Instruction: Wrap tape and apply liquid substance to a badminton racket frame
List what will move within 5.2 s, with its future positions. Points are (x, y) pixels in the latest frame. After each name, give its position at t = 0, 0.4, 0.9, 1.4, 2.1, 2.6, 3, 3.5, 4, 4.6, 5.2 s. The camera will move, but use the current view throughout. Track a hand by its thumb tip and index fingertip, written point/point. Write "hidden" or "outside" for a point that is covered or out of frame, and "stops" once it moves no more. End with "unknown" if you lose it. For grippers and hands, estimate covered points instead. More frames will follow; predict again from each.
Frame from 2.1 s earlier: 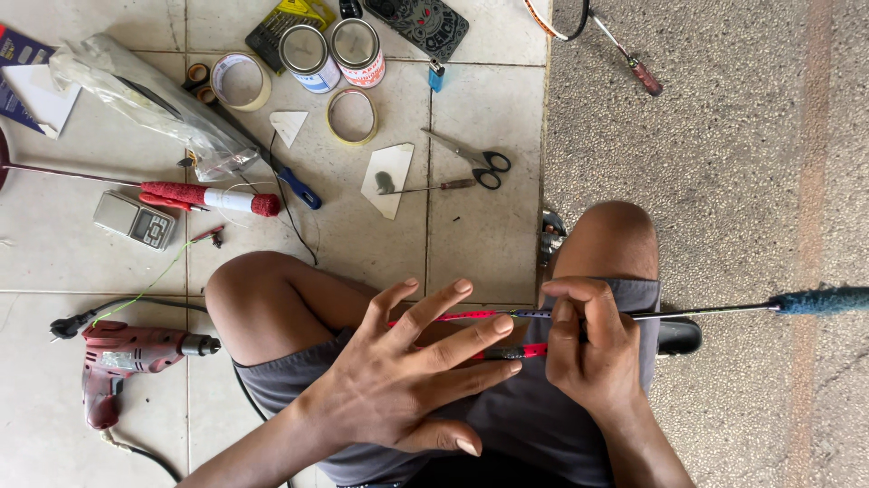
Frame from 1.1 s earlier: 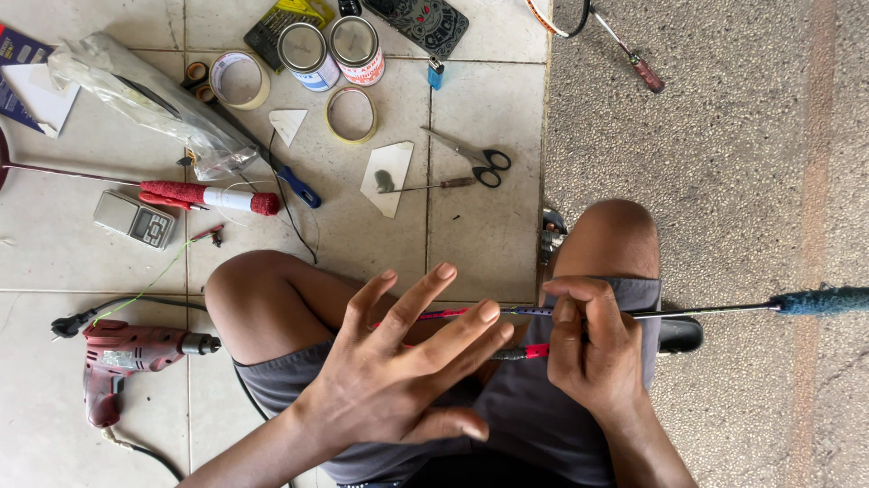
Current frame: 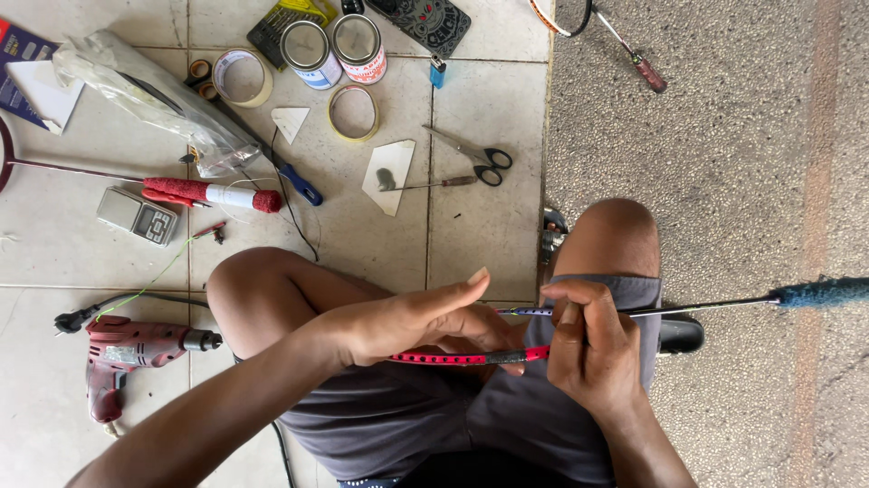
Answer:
left hand: (482, 274)/(523, 375) (486, 422)/(527, 320) (486, 468)/(518, 350) outside/(507, 379) (483, 471)/(512, 355) (471, 293)/(505, 358) (512, 312)/(468, 386) outside/(530, 373) (480, 302)/(524, 354) (486, 342)/(492, 340) (480, 471)/(517, 375)
right hand: (577, 304)/(552, 293) (581, 309)/(553, 288) (577, 312)/(553, 289) (579, 304)/(554, 286) (581, 302)/(556, 290) (580, 324)/(548, 314) (586, 323)/(553, 311) (581, 320)/(553, 307) (581, 321)/(552, 311) (583, 320)/(553, 305) (583, 316)/(554, 302)

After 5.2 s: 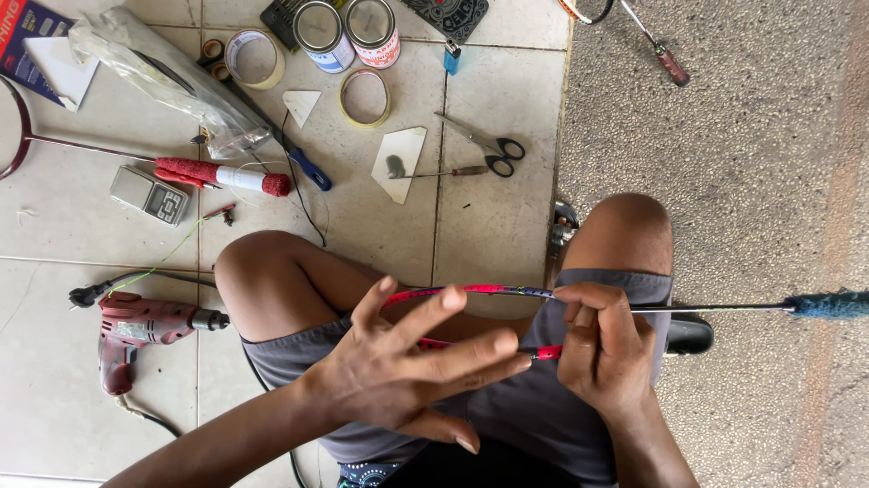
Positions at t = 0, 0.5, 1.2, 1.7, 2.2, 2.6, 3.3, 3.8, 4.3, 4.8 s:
pink-red badminton racket with blue grip: (546, 294) (544, 298) (553, 288) (551, 292) (548, 287) (549, 281) (541, 298) (538, 290) (538, 289) (536, 309)
left hand: (482, 457)/(523, 363) (465, 312)/(517, 367) (490, 480)/(542, 374) (492, 291)/(531, 377) (526, 316)/(476, 350) (486, 450)/(509, 360) (479, 332)/(461, 384) (484, 374)/(516, 309) (479, 443)/(516, 357) (483, 331)/(508, 401)
right hand: (593, 308)/(565, 292) (597, 311)/(564, 302) (592, 316)/(562, 309) (584, 313)/(554, 307) (580, 309)/(555, 295) (601, 302)/(568, 291) (593, 305)/(561, 297) (585, 302)/(557, 293) (582, 298)/(555, 288) (577, 300)/(548, 290)

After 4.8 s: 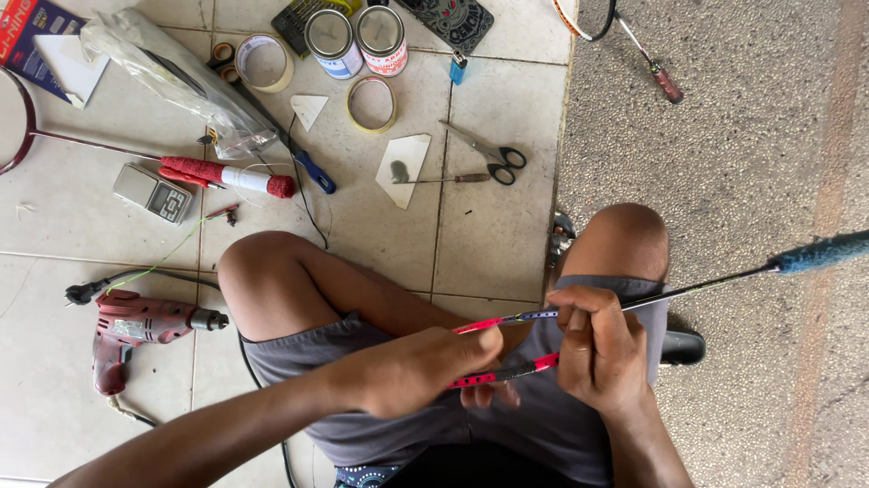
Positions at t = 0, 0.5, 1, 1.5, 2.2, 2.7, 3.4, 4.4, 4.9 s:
pink-red badminton racket with blue grip: (543, 314) (545, 295) (542, 300) (546, 288) (540, 293) (542, 286) (537, 293) (606, 170) (613, 174)
left hand: (494, 333)/(515, 404) (506, 422)/(531, 349) (504, 301)/(513, 397) (486, 460)/(512, 344) (532, 308)/(490, 355) (496, 457)/(523, 348) (479, 309)/(476, 374) (492, 85)/(494, 86) (530, 96)/(522, 110)
right hand: (583, 306)/(555, 296) (588, 308)/(563, 297) (583, 308)/(558, 298) (589, 302)/(566, 288) (584, 310)/(554, 298) (581, 307)/(557, 294) (581, 308)/(554, 288) (601, 120)/(630, 89) (635, 105)/(647, 85)

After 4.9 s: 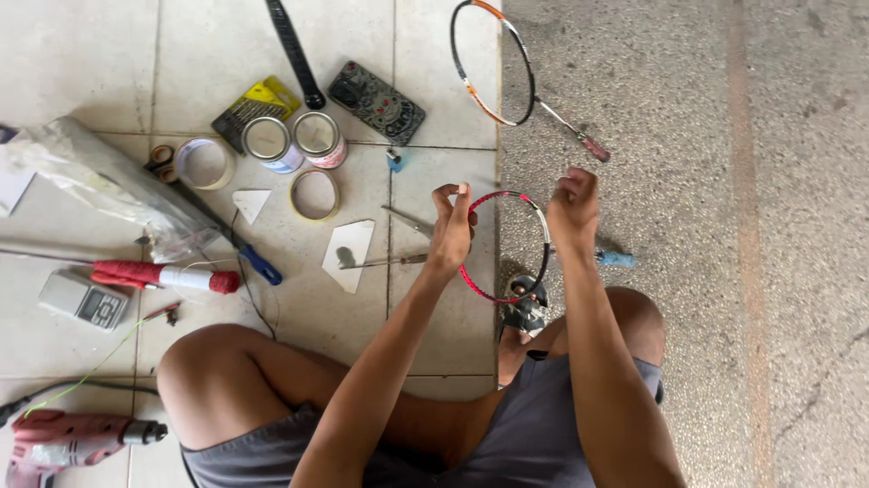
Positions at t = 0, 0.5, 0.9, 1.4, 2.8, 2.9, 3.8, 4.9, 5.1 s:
pink-red badminton racket with blue grip: (546, 252) (499, 265) stops
thin yellowish tape roll: (314, 195) (314, 195) (314, 195) (373, 237) (339, 318) (334, 316) (335, 337) (345, 328) (347, 328)
left hand: (464, 187)/(460, 195) (343, 205)/(357, 169) (321, 212)/(329, 169) (330, 256)/(303, 193) (282, 253)/(300, 235) (276, 246)/(301, 234) (283, 265)/(325, 250) (299, 263)/(358, 274) (295, 258)/(356, 271)
right hand: (559, 190)/(568, 171) (458, 226)/(456, 192) (376, 235)/(376, 205) (429, 237)/(405, 213) (369, 344)/(349, 345) (366, 352)/(341, 346) (368, 370)/(331, 342) (368, 348)/(359, 361) (374, 345)/(360, 351)

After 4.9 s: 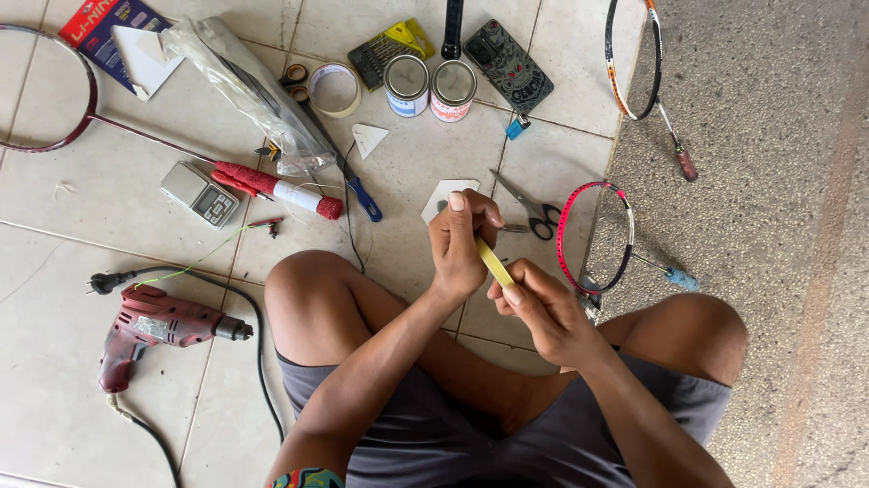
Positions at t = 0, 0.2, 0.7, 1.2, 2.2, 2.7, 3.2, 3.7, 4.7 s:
thin yellowish tape roll: (494, 263) (493, 264) (497, 265) (490, 263) (500, 279) (496, 276) (495, 281) stops
left hand: (452, 194)/(501, 218) (447, 189)/(498, 215) (460, 198)/(507, 228) (447, 186)/(495, 223) (486, 213)/(485, 262) (499, 204)/(479, 255) (511, 203)/(490, 260) (512, 200)/(502, 257) (518, 209)/(500, 267)
right hand: (509, 288)/(491, 300) (510, 287)/(489, 292) (510, 284)/(496, 300) (500, 290)/(490, 266) (507, 295)/(516, 291) (512, 281)/(509, 276) (507, 281)/(507, 277) (511, 275)/(510, 281) (528, 260)/(524, 265)

